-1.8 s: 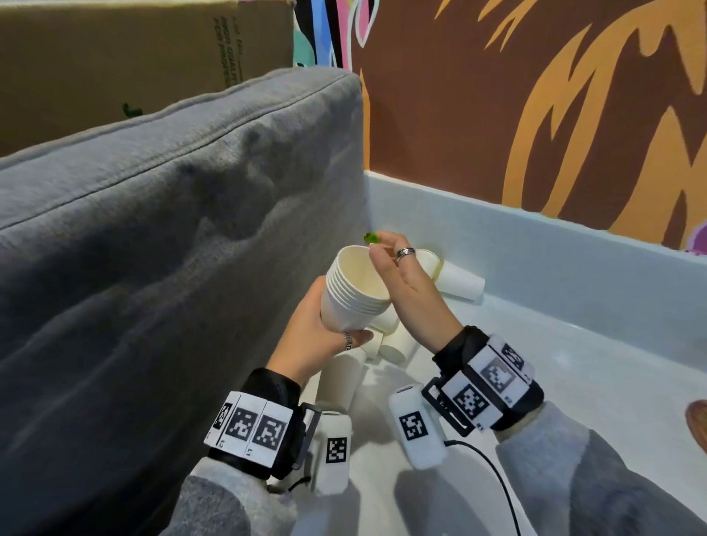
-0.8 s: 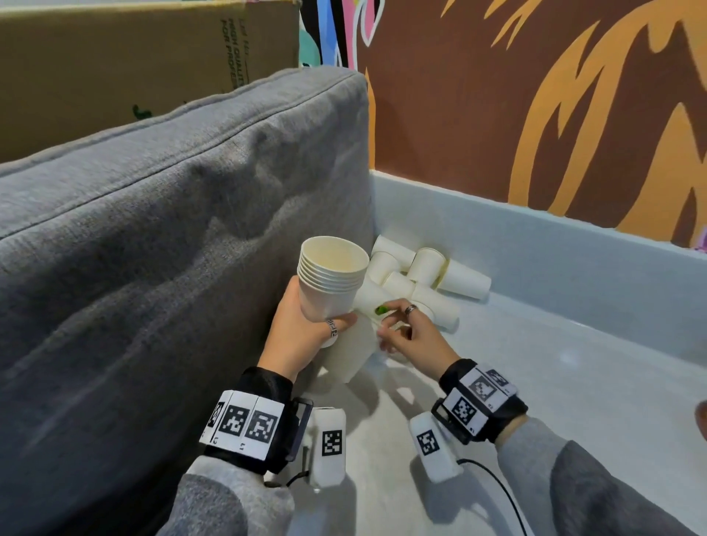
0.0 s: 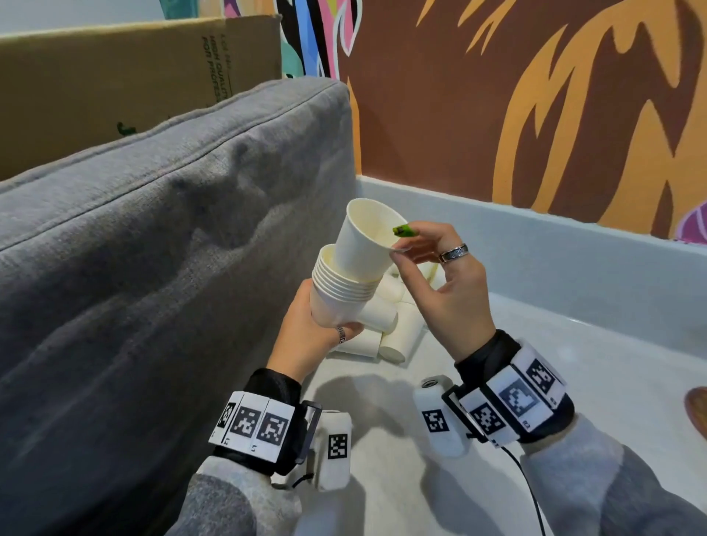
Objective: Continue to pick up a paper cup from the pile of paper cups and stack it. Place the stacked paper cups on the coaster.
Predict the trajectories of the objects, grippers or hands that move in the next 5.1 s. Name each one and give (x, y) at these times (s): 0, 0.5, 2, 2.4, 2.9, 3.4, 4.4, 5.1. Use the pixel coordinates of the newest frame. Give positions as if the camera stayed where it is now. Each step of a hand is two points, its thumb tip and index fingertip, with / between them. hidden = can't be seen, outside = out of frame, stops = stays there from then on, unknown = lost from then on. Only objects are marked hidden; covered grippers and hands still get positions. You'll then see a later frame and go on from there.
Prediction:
stack of white paper cups: (340, 292) (343, 280) (349, 278) (353, 281) (381, 283) outside hidden hidden
white paper cup: (379, 315) (379, 315) (435, 207) (393, 226) hidden hidden hidden hidden
left hand: (359, 325)/(337, 284) (366, 321)/(339, 279) (377, 322)/(350, 285) (386, 318)/(369, 270) (431, 337)/(412, 276) (681, 412)/(672, 322) outside outside
right hand: (395, 251)/(401, 230) (389, 270)/(377, 251) (399, 239)/(477, 185) (368, 255)/(416, 198) (393, 293)/(435, 235) (703, 385)/outside unknown

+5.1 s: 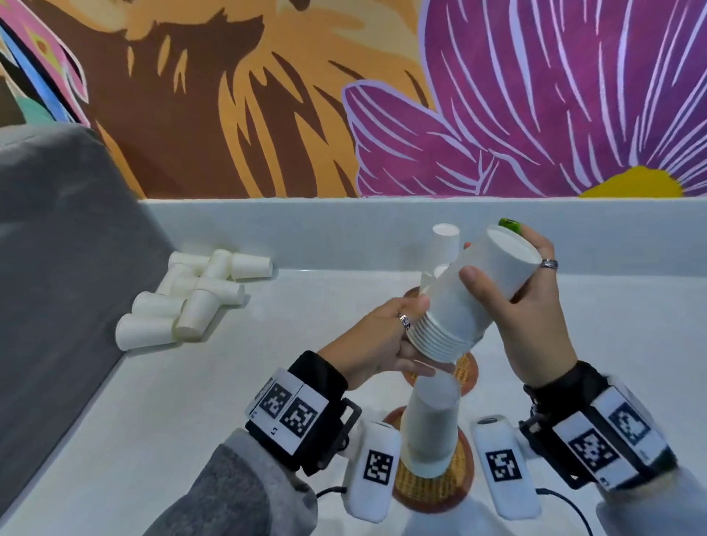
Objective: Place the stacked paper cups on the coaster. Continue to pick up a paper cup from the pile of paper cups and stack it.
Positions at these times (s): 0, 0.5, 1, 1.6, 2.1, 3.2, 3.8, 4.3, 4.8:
stack of white paper cups: (473, 296) (447, 351) (431, 402) (410, 385) hidden hidden hidden hidden hidden
white paper cup: (146, 332) (146, 332) (146, 332) (146, 332) (146, 332) (146, 332) (145, 323) (130, 332) (157, 303)
white paper cup: (197, 315) (197, 315) (197, 315) (197, 315) (197, 315) (197, 315) (172, 318) (169, 330) (171, 239)
left hand: (430, 297)/(436, 310) (443, 407)/(431, 362) (440, 453)/(430, 393) (321, 382)/(311, 345) (159, 315)/(157, 304) (170, 322)/(170, 313) (141, 329)/(138, 317) (127, 343)/(120, 337) (148, 314)/(139, 303)
right hand: (471, 281)/(506, 225) (424, 349)/(452, 284) (408, 373)/(430, 329) (287, 306)/(298, 272) (187, 294)/(196, 280) (206, 287)/(211, 283) (169, 300)/(174, 291) (148, 345)/(164, 316) (152, 263)/(172, 211)

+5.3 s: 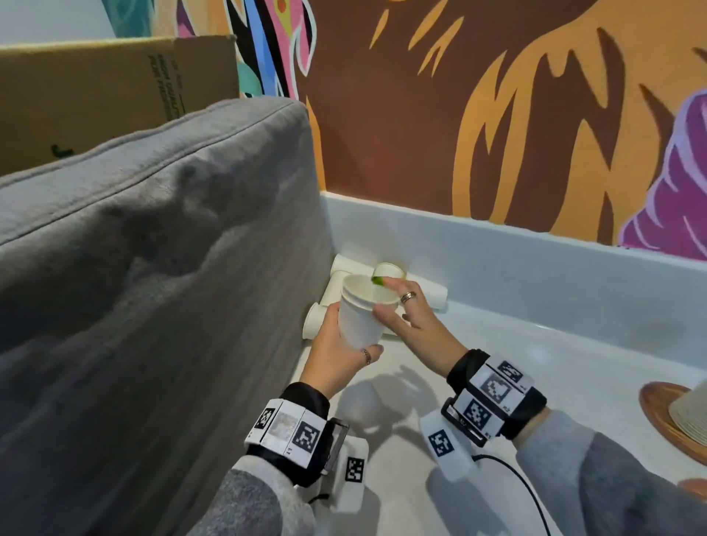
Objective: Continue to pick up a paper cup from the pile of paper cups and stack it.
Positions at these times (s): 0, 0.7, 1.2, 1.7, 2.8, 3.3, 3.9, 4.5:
white paper cup: (362, 315) (351, 303) (360, 314) (372, 313) (335, 299) (342, 303) (348, 301) (345, 289)
white paper cup: (431, 294) (414, 290) (427, 288) (406, 243) hidden hidden hidden hidden
white paper cup: (399, 322) (399, 322) (399, 322) (399, 322) (381, 318) (405, 327) (411, 254) hidden
left hand: (377, 346)/(356, 311) (375, 320)/(345, 294) (380, 330)/(355, 303) (390, 335)/(365, 301) (355, 318)/(328, 294) (362, 323)/(335, 298) (367, 322)/(340, 296) (364, 312)/(337, 285)
right hand: (374, 303)/(375, 277) (412, 304)/(419, 280) (433, 308)/(442, 279) (390, 270)/(422, 238) (371, 334)/(385, 293) (412, 349)/(406, 303) (396, 277)/(423, 220) (387, 254)/(379, 252)

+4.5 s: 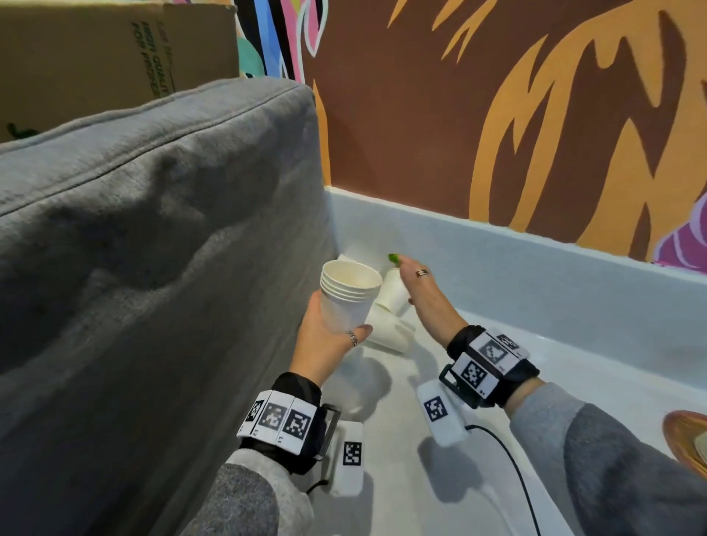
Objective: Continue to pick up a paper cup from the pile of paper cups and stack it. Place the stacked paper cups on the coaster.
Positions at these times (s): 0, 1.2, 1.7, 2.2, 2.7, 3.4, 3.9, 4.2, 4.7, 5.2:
white paper cup: (348, 295) (375, 295) (450, 331) outside outside outside outside outside outside outside
white paper cup: (390, 329) (460, 258) (482, 292) hidden hidden hidden hidden hidden hidden hidden
left hand: (369, 326)/(340, 294) (394, 329)/(369, 292) (475, 367)/(448, 315) outside/(645, 222) outside outside outside outside outside (658, 328)/(591, 337)
right hand: (398, 262)/(388, 258) (436, 268)/(490, 237) (462, 303)/(494, 274) outside outside outside outside outside outside outside

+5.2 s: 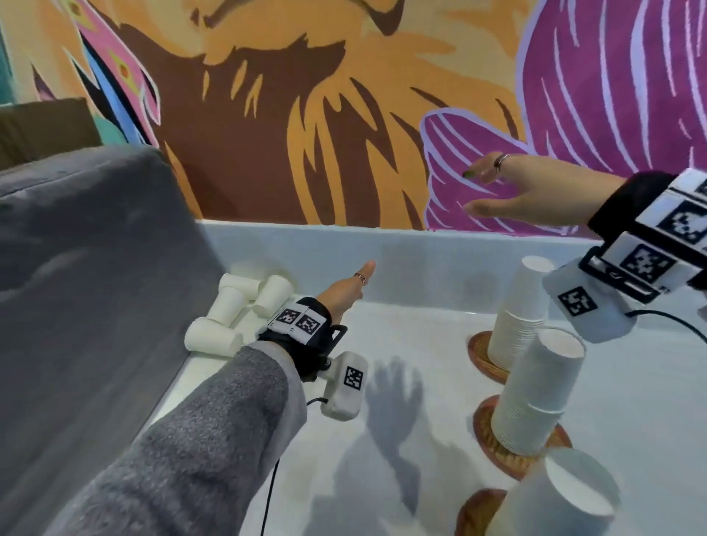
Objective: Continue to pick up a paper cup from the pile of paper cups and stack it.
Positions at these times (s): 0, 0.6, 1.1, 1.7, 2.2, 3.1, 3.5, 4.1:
white paper cup: (213, 338) (213, 338) (213, 338) (208, 324) (206, 323) (219, 327) (206, 310) (203, 330)
white paper cup: (273, 296) (273, 296) (273, 296) (273, 296) (273, 296) (218, 257) (192, 292) hidden
left hand: (372, 261)/(365, 282) (190, 307)/(202, 305) (182, 336)/(185, 340) (213, 315)/(188, 313) (215, 314)/(186, 306) (228, 325)/(207, 306) (217, 315)/(186, 285) (212, 333)/(178, 307)
right hand: (461, 209)/(464, 175) (239, 277)/(255, 267) (212, 348)/(227, 314) (212, 337)/(222, 319) (280, 291)/(288, 276) (232, 244)/(231, 248) (203, 283)/(198, 301) (234, 301)/(238, 293)

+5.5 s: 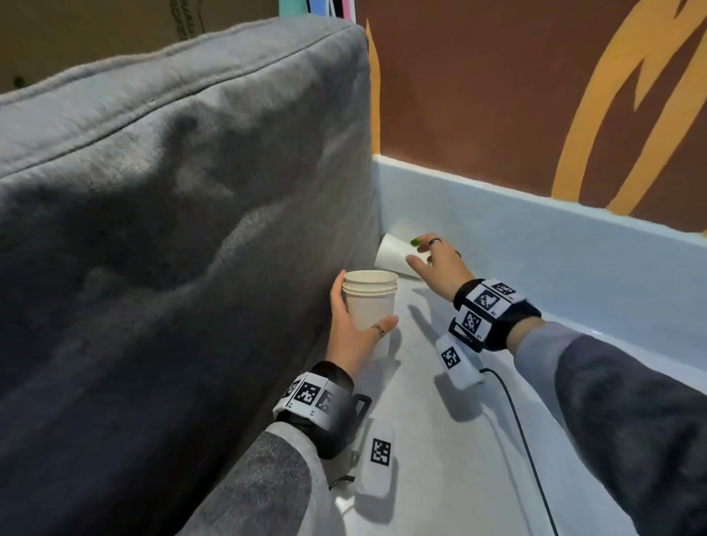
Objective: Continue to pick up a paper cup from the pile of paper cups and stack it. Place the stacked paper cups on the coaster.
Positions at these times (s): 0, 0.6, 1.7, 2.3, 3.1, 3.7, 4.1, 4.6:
white paper cup: (370, 302) (371, 306) (404, 297) (603, 367) hidden hidden hidden hidden
white paper cup: (400, 256) (395, 257) (485, 204) outside hidden hidden hidden hidden
left hand: (397, 318)/(347, 271) (396, 322)/(350, 276) (432, 327)/(384, 243) (680, 399)/(575, 194) unknown
right hand: (406, 255)/(412, 245) (392, 278)/(407, 244) (446, 216)/(532, 155) outside unknown

